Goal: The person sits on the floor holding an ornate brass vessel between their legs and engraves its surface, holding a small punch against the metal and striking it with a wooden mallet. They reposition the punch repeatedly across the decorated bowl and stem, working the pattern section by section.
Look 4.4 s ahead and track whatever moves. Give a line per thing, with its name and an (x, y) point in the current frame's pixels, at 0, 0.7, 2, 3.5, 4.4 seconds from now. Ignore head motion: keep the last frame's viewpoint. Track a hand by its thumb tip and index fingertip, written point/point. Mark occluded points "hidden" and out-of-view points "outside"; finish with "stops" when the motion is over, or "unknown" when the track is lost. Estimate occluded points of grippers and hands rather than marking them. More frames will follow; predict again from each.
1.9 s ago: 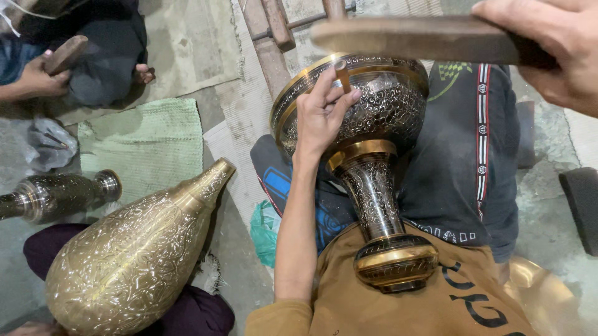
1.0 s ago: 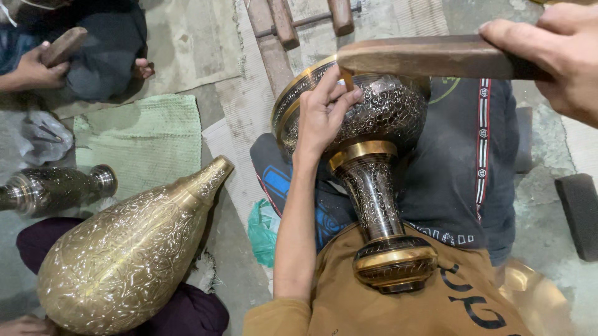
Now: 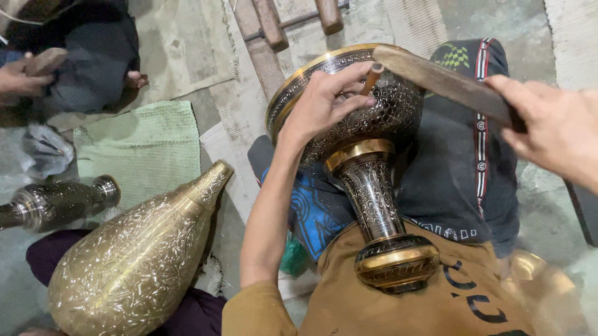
small engraving punch: (371, 80) (370, 84) (371, 80) (338, 100) (338, 103)
flat wooden mallet: (450, 87) (464, 89) (470, 87) (453, 96) (448, 85)
left hand: (377, 95)/(384, 50) (371, 101)/(374, 66) (375, 98)/(378, 60) (355, 106)/(341, 86) (354, 104)/(339, 84)
right hand: (501, 125)/(487, 74) (535, 127)/(512, 76) (533, 122)/(516, 74) (511, 130)/(486, 83) (523, 86)/(482, 60)

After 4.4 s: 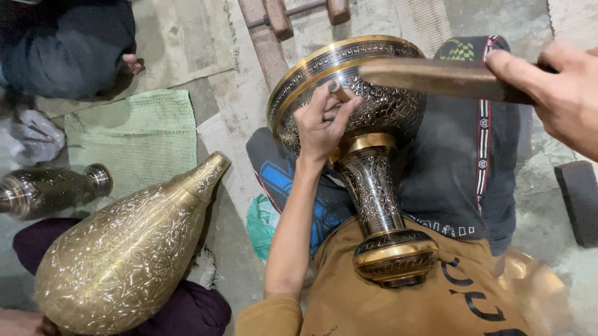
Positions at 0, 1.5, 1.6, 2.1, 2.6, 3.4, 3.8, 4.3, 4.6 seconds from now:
small engraving punch: (341, 93) (342, 90) (343, 96) (343, 88) (346, 91) (243, 110) (253, 97) (257, 129) (256, 130)
flat wooden mallet: (453, 79) (432, 61) (437, 71) (431, 54) (436, 59) (423, 132) (413, 189) (408, 188) (403, 187)
left hand: (358, 95)/(343, 73) (358, 92)/(346, 69) (357, 91)/(344, 70) (356, 94)/(347, 76) (361, 96)/(349, 82) (255, 105)/(246, 100) (259, 84)/(261, 82) (256, 108)/(256, 109) (255, 113)/(256, 113)
right hand: (530, 82)/(490, 53) (523, 71)/(475, 35) (531, 68)/(476, 37) (532, 68)/(485, 25) (532, 79)/(501, 41) (406, 170)/(410, 154) (440, 258)/(408, 210) (418, 266)/(412, 199) (421, 248)/(425, 197)

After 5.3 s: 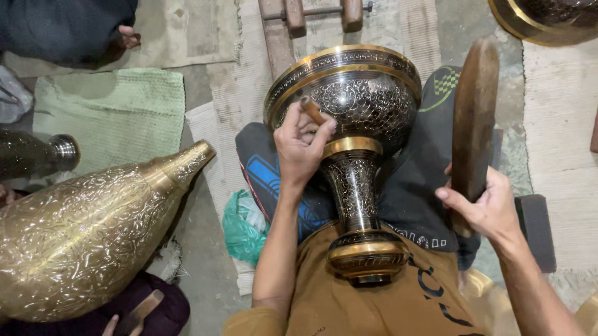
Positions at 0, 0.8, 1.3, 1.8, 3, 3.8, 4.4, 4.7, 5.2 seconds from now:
small engraving punch: (313, 111) (325, 116) (329, 122) hidden hidden (330, 118) (334, 116) (318, 125) (328, 132)
flat wooden mallet: (473, 133) (427, 123) (432, 111) (416, 124) (423, 127) (426, 119) (422, 94) (435, 100) (429, 110)
left hand: (331, 122)/(320, 109) (345, 120)/(335, 101) (349, 118)/(341, 104) (350, 117)/(346, 102) (347, 122)/(345, 98) (348, 115)/(342, 89) (352, 115)/(347, 97) (342, 109)/(325, 103) (348, 118)/(330, 113)
right hand: (437, 191)/(447, 176) (468, 160)/(470, 132) (484, 143)/(486, 116) (499, 137)/(477, 106) (516, 141)/(488, 109) (502, 138)/(481, 105) (488, 121)/(479, 91) (492, 128)/(488, 100) (508, 119)/(478, 90)

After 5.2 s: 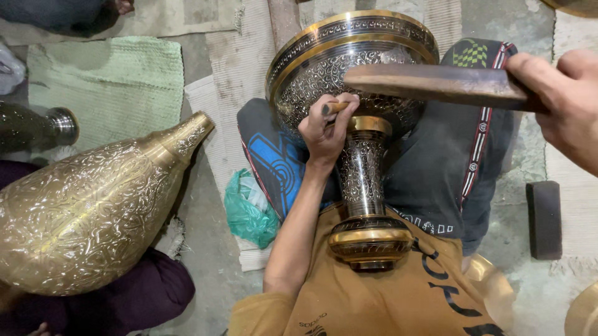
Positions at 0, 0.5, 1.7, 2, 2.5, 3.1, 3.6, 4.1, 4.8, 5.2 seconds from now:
small engraving punch: (335, 108) hidden hidden hidden hidden hidden (323, 100) (325, 104) (328, 109) hidden
flat wooden mallet: (447, 86) (430, 103) (416, 111) (419, 108) (432, 101) (404, 101) (450, 70) (416, 91) (408, 84) (407, 92)
left hand: (357, 94)/(338, 87) (349, 104)/(337, 93) (353, 101)/(353, 94) (355, 100)/(353, 92) (353, 102)/(344, 92) (348, 100)/(346, 94) (350, 82)/(329, 81) (355, 90)/(341, 84) (354, 83)/(335, 81) (351, 88)/(342, 88)
right hand: (536, 97)/(506, 63) (519, 99)/(491, 70) (532, 99)/(484, 71) (538, 99)/(492, 73) (535, 95)/(491, 63) (525, 92)/(488, 59) (550, 69)/(523, 45) (544, 73)/(509, 51) (523, 86)/(492, 49) (526, 79)/(487, 44)

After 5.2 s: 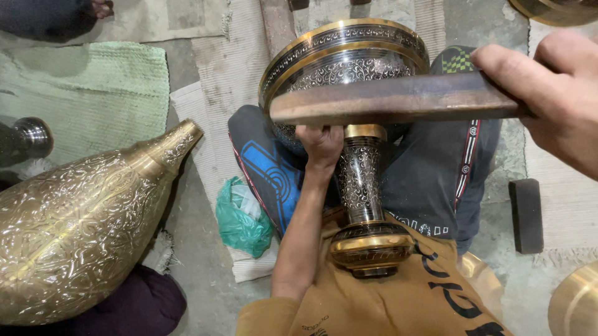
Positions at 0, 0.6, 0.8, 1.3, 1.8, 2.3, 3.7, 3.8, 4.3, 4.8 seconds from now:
small engraving punch: hidden hidden hidden hidden (325, 98) (339, 86) (334, 90) (337, 84) (337, 80) (338, 86)
flat wooden mallet: (402, 100) (414, 92) (422, 90) (408, 92) (449, 70) (444, 39) (447, 66) (436, 55) (462, 25) (441, 57)
left hand: (345, 96)/(336, 96) (347, 94)/(338, 93) (347, 92)/(339, 96) (344, 98)/(339, 96) (344, 82)/(328, 72) (357, 84)/(340, 62) (352, 83)/(344, 64) (353, 82)/(343, 66) (353, 80)/(344, 62) (354, 80)/(347, 72)
right hand: (513, 87)/(477, 55) (519, 80)/(488, 53) (523, 75)/(492, 54) (515, 80)/(487, 53) (535, 68)/(520, 45) (543, 73)/(527, 29) (513, 88)/(496, 44) (529, 77)/(502, 34) (521, 77)/(494, 38) (521, 83)/(497, 45)

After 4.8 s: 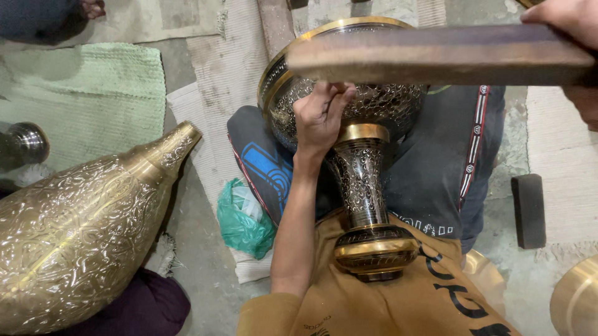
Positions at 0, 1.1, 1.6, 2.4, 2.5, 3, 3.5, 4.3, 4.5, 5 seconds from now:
small engraving punch: (338, 87) (389, 77) (388, 80) (390, 76) (386, 80) (393, 75) (391, 73) (392, 66) (391, 70) (405, 80)
flat wooden mallet: (444, 55) (439, 126) (472, 111) (472, 106) (463, 113) (497, 93) (473, 102) (536, 96) (468, 111) (520, 115)
left hand: (354, 81)/(347, 72) (382, 98)/(399, 59) (388, 97)/(403, 55) (384, 96)/(400, 56) (383, 97)/(399, 57) (387, 95)/(403, 60) (386, 91)/(406, 55) (389, 88)/(409, 47) (387, 91)/(402, 50) (394, 102)/(414, 65)
right hand: (528, 81)/(503, 42) (465, 175)/(476, 141) (516, 148)/(514, 121) (511, 158)/(513, 124) (507, 161)/(499, 131) (513, 142)/(532, 109) (513, 147)/(520, 113) (516, 133)/(538, 98) (503, 156)/(507, 127) (497, 162)/(522, 134)

